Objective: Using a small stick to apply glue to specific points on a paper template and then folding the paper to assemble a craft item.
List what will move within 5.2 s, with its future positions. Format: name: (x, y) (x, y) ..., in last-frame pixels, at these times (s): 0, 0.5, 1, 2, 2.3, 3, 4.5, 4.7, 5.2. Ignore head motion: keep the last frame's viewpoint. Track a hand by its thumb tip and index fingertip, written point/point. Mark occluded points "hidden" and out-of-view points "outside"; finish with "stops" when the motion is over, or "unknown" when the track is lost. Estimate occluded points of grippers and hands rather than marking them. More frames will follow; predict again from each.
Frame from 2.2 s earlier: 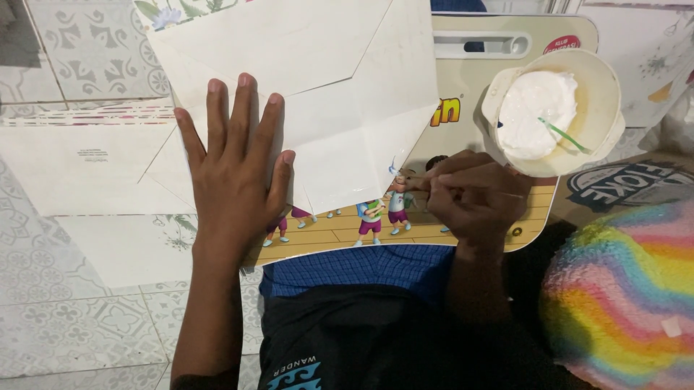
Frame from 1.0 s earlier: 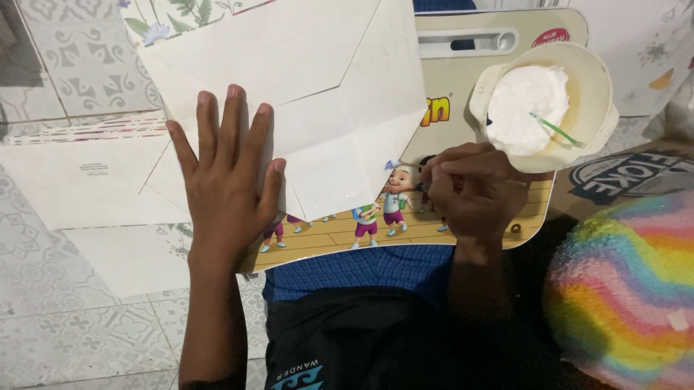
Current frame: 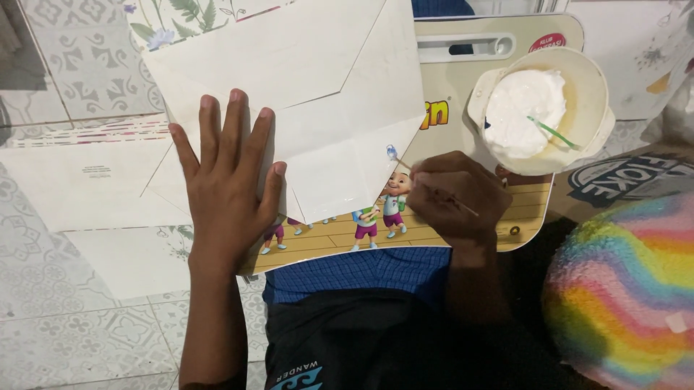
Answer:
thin wooden glue stick with blue tip: (430, 182) (437, 174) (447, 162) (439, 184) (424, 189) (447, 178) (449, 169) (437, 175) (455, 164)
right hand: (411, 173)/(419, 182) (418, 172)/(426, 174) (437, 154)/(446, 156) (441, 209)/(427, 203) (404, 195)/(409, 204) (435, 189)/(441, 200) (429, 156)/(441, 160) (417, 170)/(431, 169) (433, 149)/(448, 151)

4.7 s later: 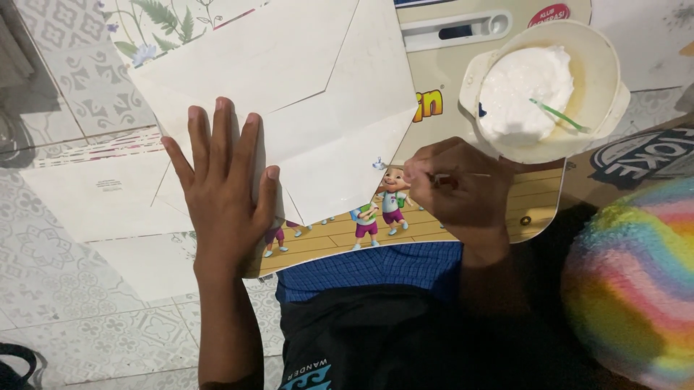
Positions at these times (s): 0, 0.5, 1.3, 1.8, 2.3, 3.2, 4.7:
thin wooden glue stick with blue tip: (432, 171) (448, 159) (441, 169) (430, 179) (427, 184) (568, 133) (615, 129)
white folded paper template: (286, 103) (286, 103) (286, 103) (286, 103) (286, 103) (286, 108) (319, 127)
left hand: (275, 163)/(256, 115) (275, 163)/(254, 113) (273, 165)/(256, 114) (274, 164)/(255, 114) (275, 163)/(258, 115) (276, 166)/(260, 116) (260, 176)/(234, 132)
right hand: (411, 166)/(425, 165) (426, 144)/(440, 146) (421, 161)/(435, 167) (404, 185)/(412, 197) (407, 184)/(414, 188) (580, 129)/(602, 141) (631, 127)/(646, 123)

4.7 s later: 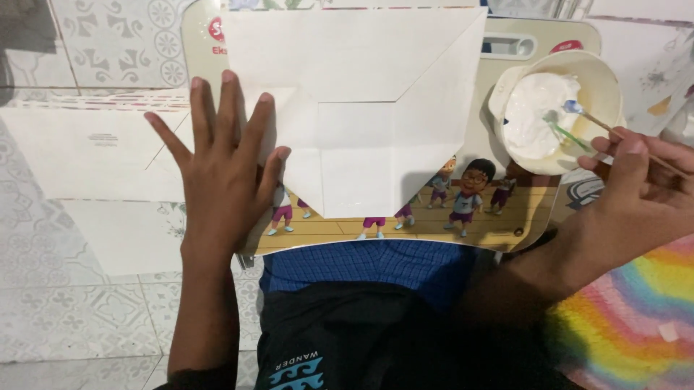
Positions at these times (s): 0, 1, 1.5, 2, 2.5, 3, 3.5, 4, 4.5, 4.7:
thin wooden glue stick with blue tip: (629, 141) (353, 173) (337, 174) (331, 174) (333, 175) (330, 175) (330, 175) (326, 177) (325, 177) (327, 183)
white folded paper template: (356, 104) (378, 99) stops
left hand: (288, 144)/(268, 95) (265, 128)/(264, 83) (266, 129)/(253, 83) stops
right hand: (642, 141)/(657, 138) (344, 180)/(357, 169) (329, 172)/(332, 169) (324, 174)/(323, 171) (325, 177)/(324, 171) (322, 174)/(322, 172) (322, 174)/(320, 172) (318, 178)/(316, 175) (319, 178)/(315, 176) (332, 190)/(322, 187)

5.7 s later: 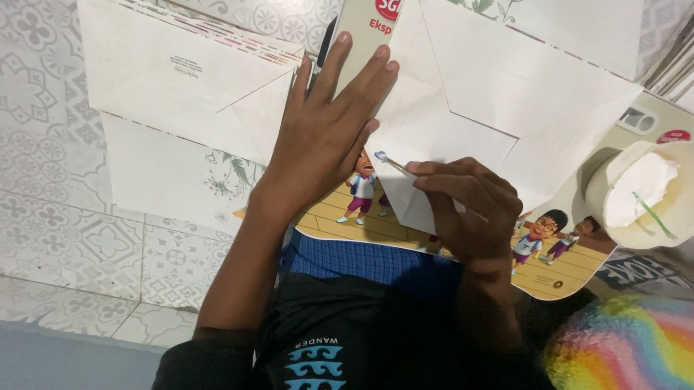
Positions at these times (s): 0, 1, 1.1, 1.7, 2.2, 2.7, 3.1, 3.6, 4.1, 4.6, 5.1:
thin wooden glue stick with blue tip: (427, 185) (428, 196) (430, 194) (443, 205) (445, 205) (444, 191) (442, 197) (437, 200) (443, 210) (443, 218) (593, 219)
right hand: (414, 182)/(422, 183) (428, 204)/(429, 200) (429, 202)/(436, 198) (430, 211)/(438, 206) (435, 212)/(441, 207) (429, 187)/(436, 190) (429, 193)/(431, 197) (426, 199)/(427, 201) (433, 203)/(439, 207) (435, 210)/(440, 215) (630, 241)/(646, 247)

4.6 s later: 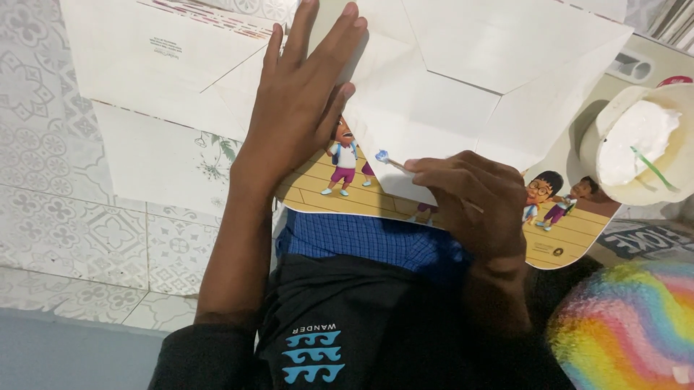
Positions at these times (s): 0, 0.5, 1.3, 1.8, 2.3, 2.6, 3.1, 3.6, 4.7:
thin wooden glue stick with blue tip: (425, 180) (583, 168) (693, 167) (604, 180) (451, 155) (435, 152) (427, 168) (417, 177) (405, 159)
left hand: (348, 81)/(361, 27) (345, 81)/(358, 26) (341, 86)/(346, 19) (343, 81)/(352, 22) stops
right hand: (418, 173)/(420, 176) (625, 187)/(639, 190) (676, 150)/outside (656, 187)/(660, 188) (431, 155)/(444, 151) (417, 153)/(417, 155) (413, 169)/(417, 169) (403, 173)/(409, 171) (395, 154)/(395, 156)

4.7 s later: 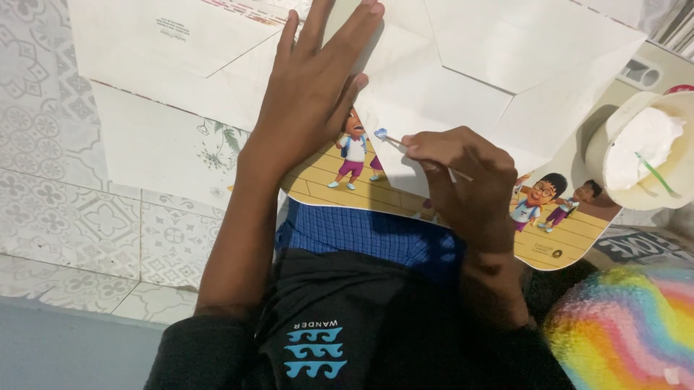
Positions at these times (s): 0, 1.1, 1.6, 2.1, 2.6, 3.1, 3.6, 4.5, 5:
thin wooden glue stick with blue tip: (423, 155) (453, 178) (453, 163) (448, 147) (450, 166) (444, 173) (435, 170) (427, 140) (430, 141)
right hand: (412, 149)/(413, 151) (435, 173)/(445, 167) (433, 161)/(441, 161) (437, 144)/(438, 140) (431, 164)/(438, 164) (428, 173)/(435, 173) (426, 168)/(433, 168) (416, 133)/(418, 131) (423, 135)/(428, 135)

